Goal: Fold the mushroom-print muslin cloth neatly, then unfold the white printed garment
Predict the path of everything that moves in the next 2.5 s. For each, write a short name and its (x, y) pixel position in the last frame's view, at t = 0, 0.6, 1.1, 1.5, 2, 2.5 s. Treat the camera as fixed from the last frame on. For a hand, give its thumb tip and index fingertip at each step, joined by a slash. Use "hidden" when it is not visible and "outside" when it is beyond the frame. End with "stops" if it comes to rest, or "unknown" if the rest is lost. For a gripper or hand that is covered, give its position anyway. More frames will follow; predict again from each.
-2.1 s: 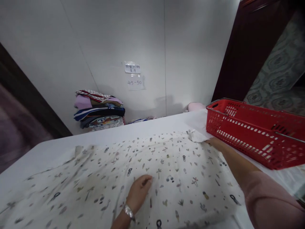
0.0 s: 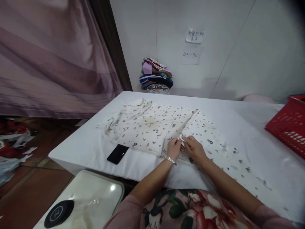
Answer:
white mushroom-print muslin cloth: (175, 132) (173, 130) (170, 132) stops
right hand: (186, 143)/(181, 138) (189, 138)/(184, 137) (193, 123)/(190, 123) (193, 120)/(193, 121) (189, 120)/(186, 121) (188, 122)/(185, 121)

